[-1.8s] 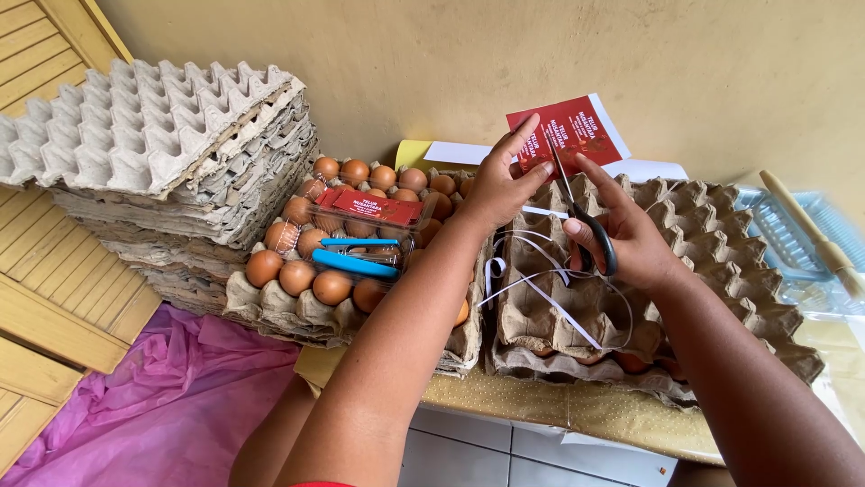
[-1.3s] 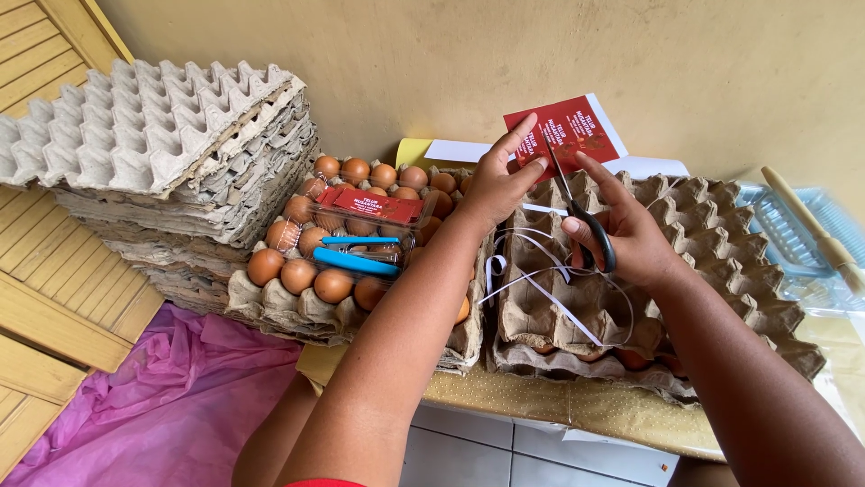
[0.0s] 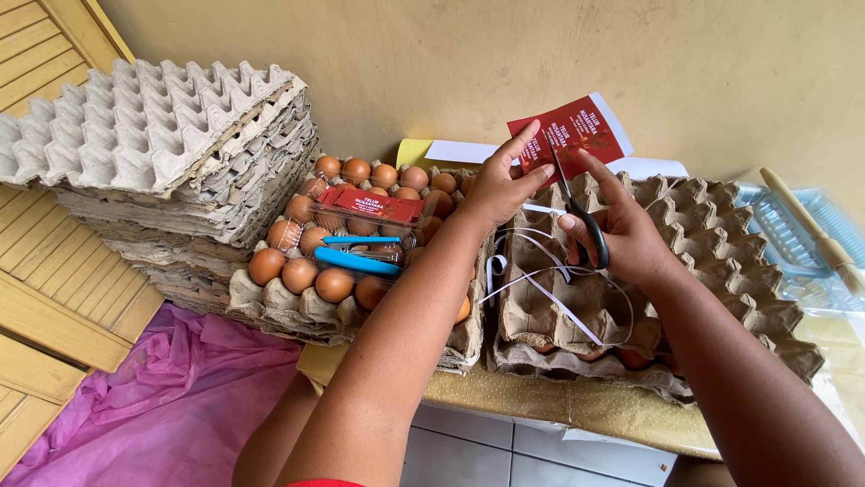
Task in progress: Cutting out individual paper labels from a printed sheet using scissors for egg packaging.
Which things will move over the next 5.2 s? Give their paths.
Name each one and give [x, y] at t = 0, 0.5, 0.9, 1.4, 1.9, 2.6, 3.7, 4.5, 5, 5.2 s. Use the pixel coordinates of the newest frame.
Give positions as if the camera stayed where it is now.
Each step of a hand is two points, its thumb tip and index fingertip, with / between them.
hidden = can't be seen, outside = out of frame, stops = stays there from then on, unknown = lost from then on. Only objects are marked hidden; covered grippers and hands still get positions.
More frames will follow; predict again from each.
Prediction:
red printed label sheet: [570, 135] [574, 137] [575, 139] [575, 140] [570, 141] [580, 138] [581, 142] [584, 145] stops
left hand: [552, 164]/[536, 112] [556, 170]/[540, 118] [559, 172]/[544, 121] [556, 171]/[541, 119] [534, 159]/[471, 114] [551, 163]/[533, 115] [550, 164]/[509, 113] [553, 164]/[541, 121] stops

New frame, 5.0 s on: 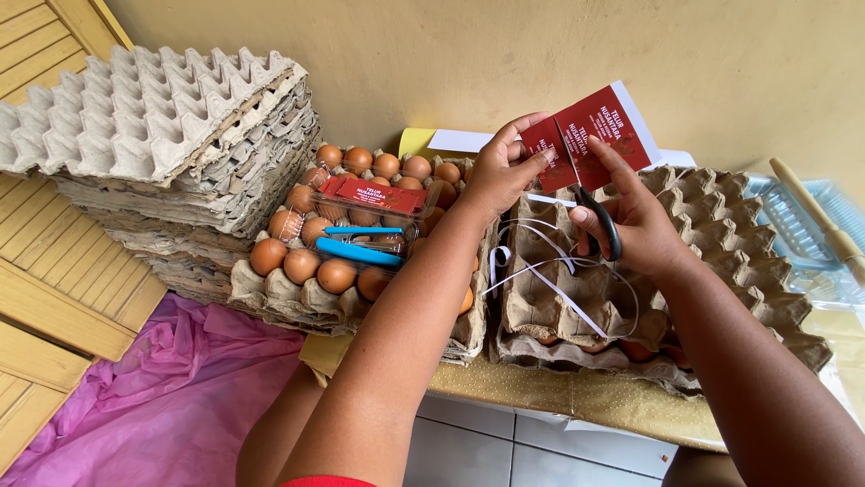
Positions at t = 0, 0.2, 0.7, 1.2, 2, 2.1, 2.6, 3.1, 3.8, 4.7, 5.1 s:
red printed label sheet: [589, 135] [589, 139] [595, 142] [592, 144] [591, 147] [598, 149] [600, 152] [596, 153] [590, 149] [598, 162] [599, 162]
left hand: [557, 156]/[546, 111] [555, 157]/[545, 113] [564, 159]/[555, 115] [563, 160]/[552, 116] [555, 152]/[551, 121] [558, 156]/[554, 124] [562, 157]/[559, 125] [560, 155]/[557, 122] [552, 149]/[545, 121] [567, 159]/[564, 132] [567, 158]/[563, 132]

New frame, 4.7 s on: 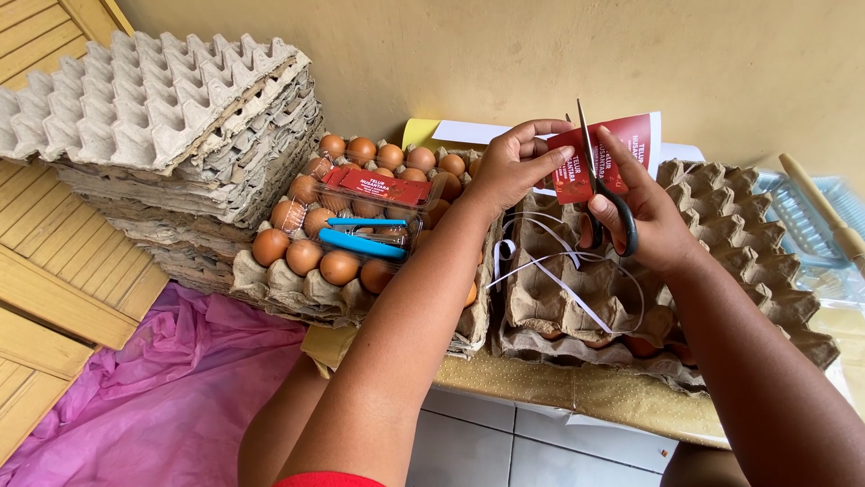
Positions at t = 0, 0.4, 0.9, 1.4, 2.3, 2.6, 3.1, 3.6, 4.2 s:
red printed label sheet: [607, 156] [607, 155] [598, 158] [602, 156] [600, 159] [599, 159] [600, 162] [600, 162] [604, 173]
left hand: [575, 152]/[572, 124] [575, 151]/[571, 124] [573, 151]/[569, 125] [573, 154]/[568, 127] [569, 142]/[562, 123] [575, 152]/[583, 167] [578, 161]/[582, 181] stops
right hand: [586, 201]/[595, 126] [588, 202]/[605, 125] [585, 204]/[607, 128] [584, 205]/[610, 126] [584, 206]/[615, 126] [585, 206]/[618, 125] [586, 206]/[620, 126] [585, 209]/[616, 128] [584, 201]/[600, 131]

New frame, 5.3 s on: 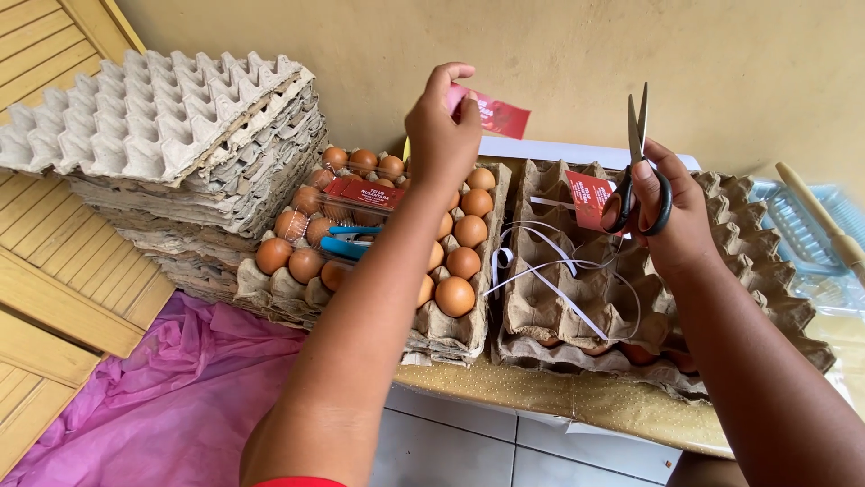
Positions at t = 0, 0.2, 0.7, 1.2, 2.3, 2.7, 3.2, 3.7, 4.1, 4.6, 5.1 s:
black-handled scissors: [637, 168] [633, 168] [635, 168] [641, 167] [587, 210] [584, 214] [594, 203] stops
red printed label sheet: [593, 202] [593, 202] [593, 202] [596, 203] [538, 124] [526, 116] [567, 122] stops
single red paper label: [492, 114] [440, 162] [382, 198] [371, 191] stops
left hand: [464, 99]/[473, 76] [415, 139]/[428, 120] [380, 167]/[363, 147] [593, 194]/[582, 168] [530, 136]/[511, 104] [512, 132]/[507, 95] [558, 146]/[551, 96] [565, 149]/[556, 97] stops
right hand: [640, 164]/[634, 143] [634, 166]/[630, 142] [635, 167]/[633, 143] [641, 165]/[637, 139] [571, 226]/[574, 178] [567, 230]/[574, 178] [574, 215]/[594, 146] stops

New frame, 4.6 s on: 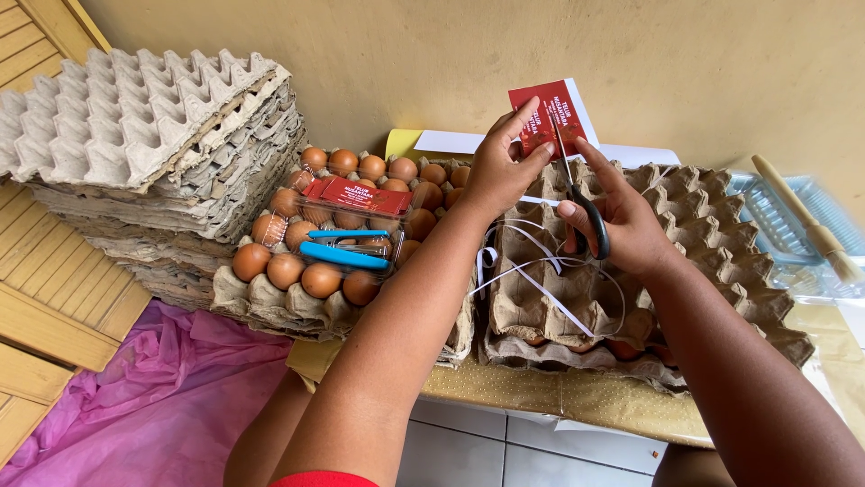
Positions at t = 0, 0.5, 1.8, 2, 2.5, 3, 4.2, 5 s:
left hand: [547, 146]/[533, 95] [547, 147]/[533, 96] [547, 149]/[532, 97] [558, 153]/[544, 101] [556, 153]/[542, 101] [561, 155]/[549, 102] [536, 138]/[501, 94] [545, 141]/[517, 93]
right hand: [558, 209]/[574, 140] [560, 208]/[578, 139] [557, 212]/[582, 138] [560, 205]/[585, 131] [559, 208]/[586, 134] [560, 201]/[588, 130] [558, 208]/[583, 134] [563, 206]/[590, 129]

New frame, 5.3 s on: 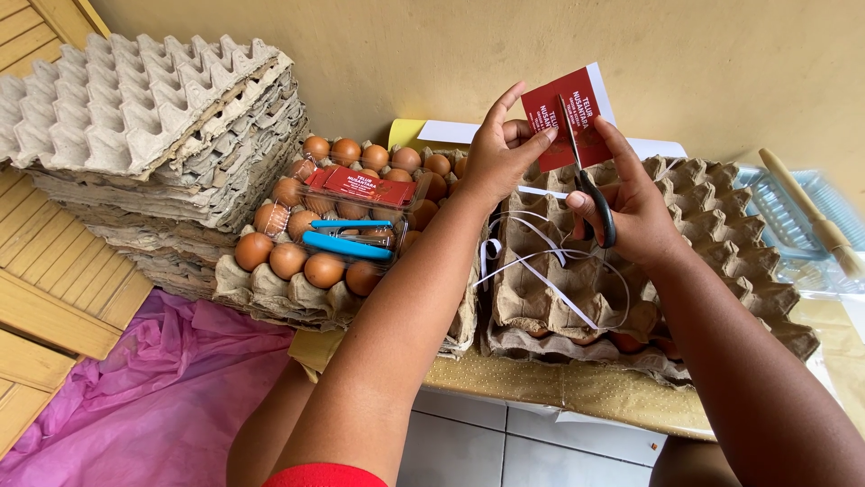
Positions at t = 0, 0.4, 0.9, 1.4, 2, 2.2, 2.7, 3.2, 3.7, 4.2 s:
red printed label sheet: [568, 116] [572, 119] [577, 125] [571, 133] [577, 134] [576, 134] [572, 137] [569, 137] [579, 143] [578, 144]
left hand: [552, 131]/[523, 83] [556, 134]/[528, 84] [559, 139]/[534, 85] [547, 127]/[536, 89] [559, 137]/[553, 99] [557, 136]/[551, 99] [553, 132]/[549, 99] [549, 129]/[545, 102] [562, 137]/[558, 107] [561, 137]/[558, 105]

